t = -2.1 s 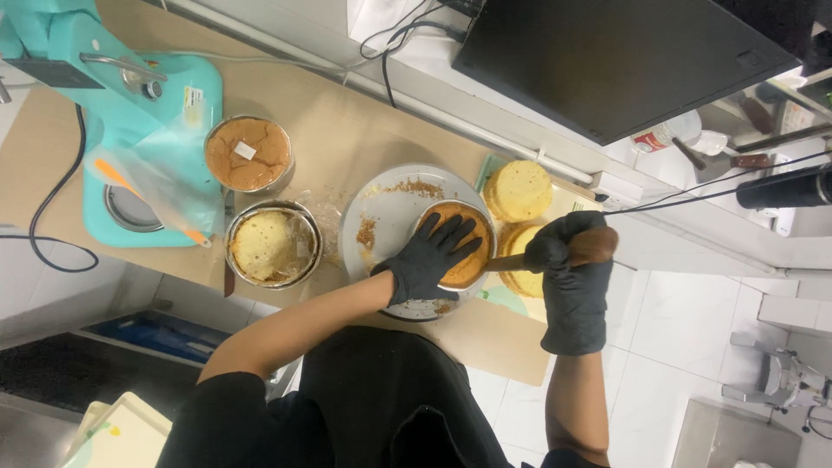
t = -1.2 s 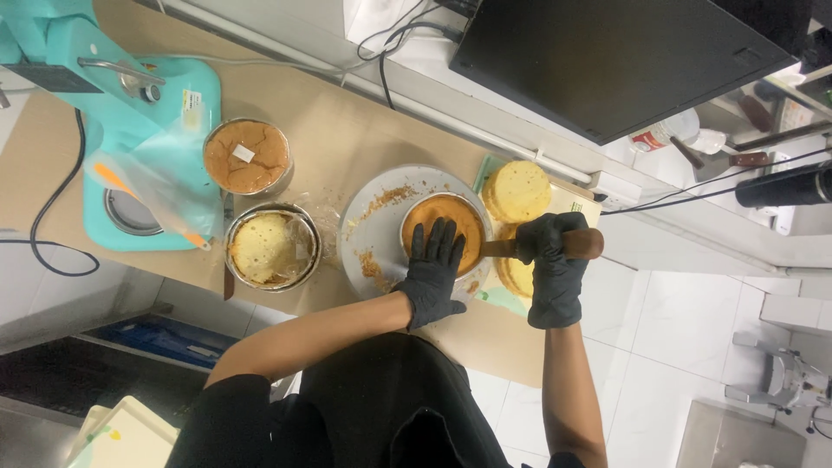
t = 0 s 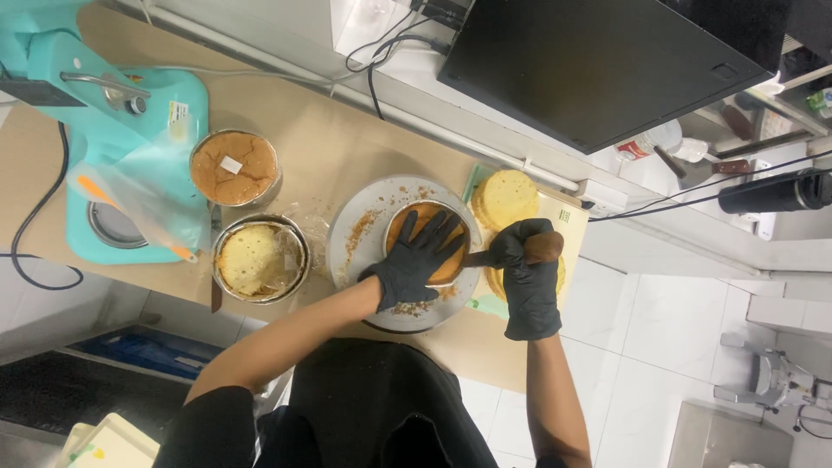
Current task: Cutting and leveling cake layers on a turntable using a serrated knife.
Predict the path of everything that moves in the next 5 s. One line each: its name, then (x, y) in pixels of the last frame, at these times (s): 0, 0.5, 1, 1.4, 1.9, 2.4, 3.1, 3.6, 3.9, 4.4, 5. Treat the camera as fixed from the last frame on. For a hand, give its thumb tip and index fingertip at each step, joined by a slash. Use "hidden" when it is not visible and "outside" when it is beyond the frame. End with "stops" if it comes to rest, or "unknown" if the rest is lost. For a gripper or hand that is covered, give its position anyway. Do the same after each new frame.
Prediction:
serrated knife with wooden handle: (497, 256) (491, 251) (494, 239) (492, 256) (505, 256) (508, 275) (470, 265) (450, 245) (455, 244) (529, 276) (461, 322)
round metal cake pan: (428, 244) (425, 246) (425, 245) (432, 245) (430, 239) (425, 247) (421, 257) (417, 248) (417, 251) (423, 219) (331, 141)
left hand: (437, 294)/(454, 234) (435, 295)/(454, 238) (434, 292)/(456, 238) (457, 276)/(458, 230) (462, 273)/(447, 219) (440, 289)/(446, 245) (380, 217)/(397, 220) (408, 250)/(385, 198) (437, 304)/(423, 258) (437, 275)/(434, 229) (322, 164)/(324, 152)
right hand: (503, 239)/(515, 234) (499, 227)/(507, 228) (504, 211)/(512, 211) (486, 232)/(503, 230) (510, 228)/(536, 224) (525, 260)/(539, 259) (448, 264)/(471, 244) (428, 253)/(453, 240) (442, 249)/(452, 235) (495, 231)/(502, 208) (412, 300)/(417, 263)

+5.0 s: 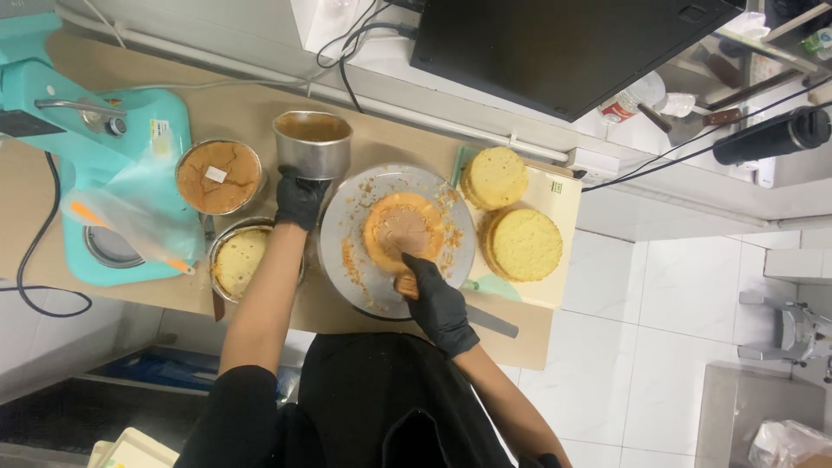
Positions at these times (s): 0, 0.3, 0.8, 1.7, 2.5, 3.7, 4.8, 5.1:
serrated knife with wooden handle: (458, 309) (447, 302) (449, 295) (448, 323) (464, 333) (456, 322) (529, 342) (553, 338)
round parchment liner: (404, 230) (404, 230) (406, 228) (421, 227) (320, 111) (331, 135) (327, 140) (327, 140)
left hand: (308, 168)/(309, 156) (296, 167)/(291, 158) (388, 278)/(396, 265) (398, 238)/(405, 234) (274, 103)/(278, 115) (306, 139)/(297, 136) (399, 156)/(392, 121) (424, 274)/(445, 218)
right hand: (407, 292)/(407, 255) (400, 289)/(390, 255) (404, 277)/(403, 251) (395, 312)/(397, 258) (392, 293)/(405, 245) (437, 318)/(452, 282) (520, 336)/(529, 310) (592, 358)/(569, 333)

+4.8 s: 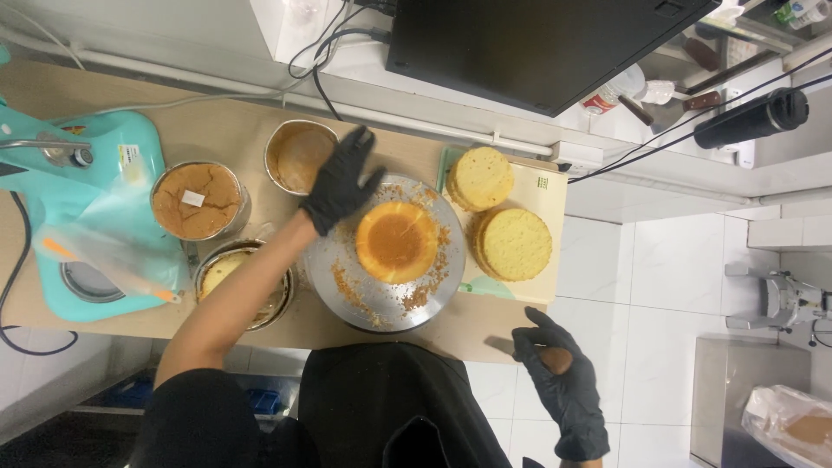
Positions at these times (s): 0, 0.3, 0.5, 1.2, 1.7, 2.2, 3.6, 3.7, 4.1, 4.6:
serrated knife with wooden handle: (526, 351) (550, 344) (572, 361) (440, 288) (417, 283) (479, 318) (450, 271) (448, 262) (447, 284) (444, 303)
round sponge cake with brown crust: (397, 242) (398, 242) (398, 241) (352, 190) (353, 194) (409, 222) (393, 224) stops
left hand: (382, 172)/(371, 138) (416, 289)/(434, 231) (420, 286)/(432, 228) (340, 172)/(356, 171) (338, 176)/(355, 175) (418, 254)/(424, 213) (422, 248)/(419, 197) (422, 247)/(420, 196) (422, 245)/(412, 192) (423, 238)/(402, 188)
right hand: (517, 346)/(524, 318) (590, 363)/(565, 337) (636, 410)/(578, 361) (441, 348)/(447, 298) (421, 350)/(429, 293) (491, 372)/(491, 326) (463, 319)/(460, 279) (460, 308)/(456, 269) (460, 329)/(458, 290) (459, 349)/(458, 313)

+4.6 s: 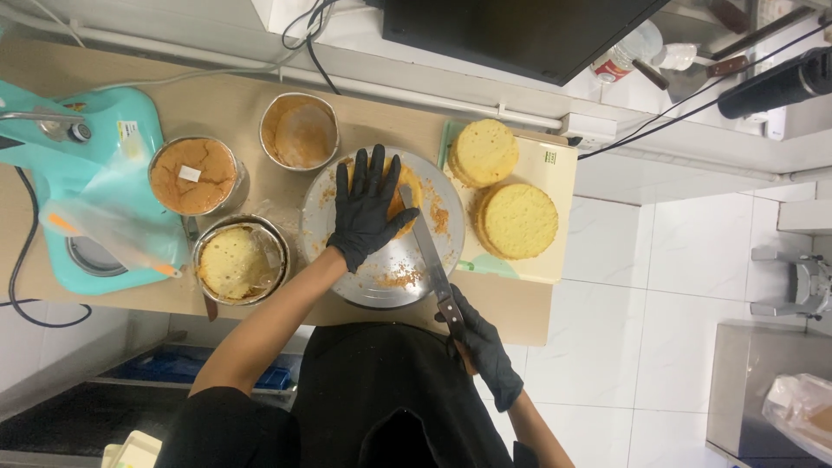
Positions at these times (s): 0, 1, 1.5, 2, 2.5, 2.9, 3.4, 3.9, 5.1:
serrated knife with wooden handle: (437, 279) (423, 276) (425, 278) (418, 267) (424, 277) (427, 289) (430, 285) (436, 286) (415, 278)
left hand: (415, 212)/(393, 160) (341, 195)/(325, 169) (348, 214)/(330, 192) (364, 230)/(333, 212) (351, 191)/(349, 165) (345, 202)/(334, 180) (367, 230)/(334, 215) (364, 212)/(334, 185) (380, 256)/(335, 218)
right hand: (452, 326)/(451, 290) (452, 331)/(440, 292) (449, 327)/(442, 288) (445, 315)/(437, 274) (454, 328)/(443, 285) (454, 339)/(446, 302) (462, 339)/(450, 296) (467, 337)/(455, 296) (449, 329)/(437, 292)

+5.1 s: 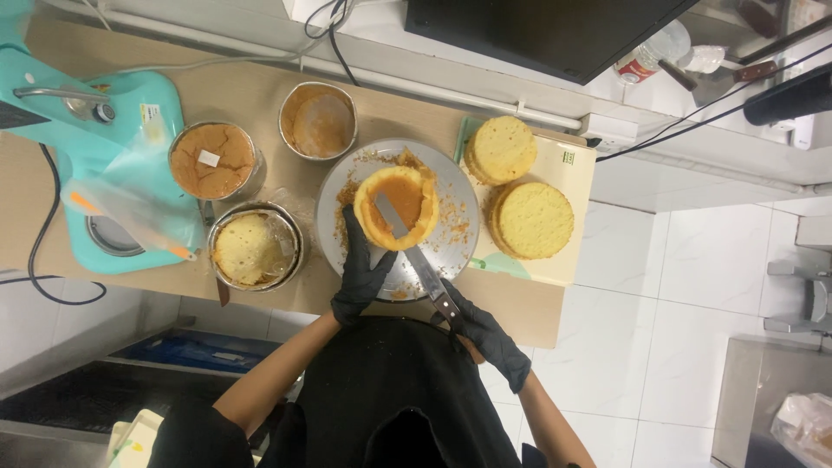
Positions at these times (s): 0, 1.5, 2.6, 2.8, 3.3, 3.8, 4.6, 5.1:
serrated knife with wooden handle: (426, 276) (508, 253) (472, 251) (474, 254) (443, 251) (442, 254) (432, 253) (429, 256)
strip of cake trimmings: (422, 229) (445, 194) (263, 263) (273, 259) (263, 254) stops
left hand: (392, 251)/(351, 211) (432, 189)/(429, 175) (237, 264)/(218, 244) (273, 259)/(269, 250) (419, 227)/(423, 183) (417, 219)/(423, 179) (417, 211)/(413, 170) (418, 207)/(411, 167)
right hand: (458, 329)/(447, 290) (523, 336)/(512, 286) (489, 314)/(482, 270) (484, 305)/(483, 267) (452, 291)/(453, 260) (455, 296)/(453, 264) (443, 288)/(441, 257) (437, 289)/(437, 257)

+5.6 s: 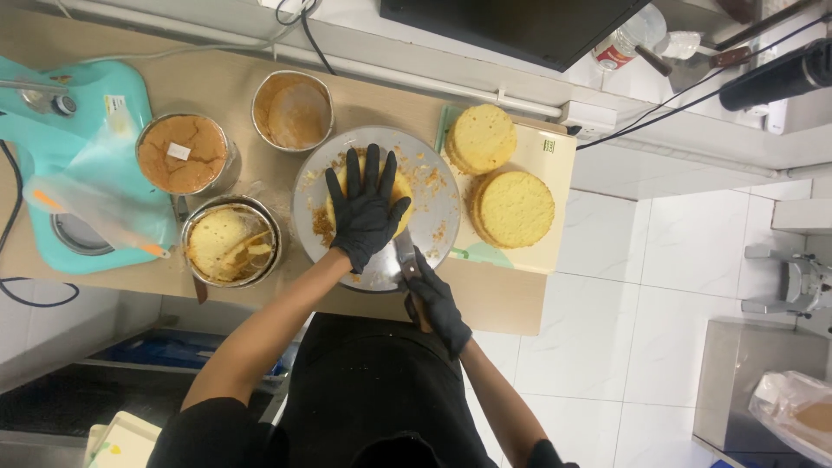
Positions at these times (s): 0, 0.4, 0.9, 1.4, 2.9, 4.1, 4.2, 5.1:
serrated knife with wooden handle: (404, 247) (408, 263) (402, 236) (405, 257) (428, 286) (439, 265) (445, 273) (431, 264)
round sponge cake with brown crust: (369, 202) (370, 198) (371, 199) (376, 205) (389, 211) (389, 194) (386, 196) (380, 185)
left hand: (405, 201)/(389, 156) (406, 197)/(382, 153) (397, 208)/(410, 168) (403, 201)/(400, 158) (408, 190)/(384, 150) (406, 187)/(383, 139) (406, 188)/(407, 135) (361, 167)/(355, 155)
right hand: (414, 283)/(414, 252) (421, 304)/(421, 273) (425, 271)/(417, 242) (425, 295)/(420, 263) (455, 335)/(449, 303) (456, 311)/(453, 280) (468, 322)/(462, 292) (450, 314)/(446, 280)

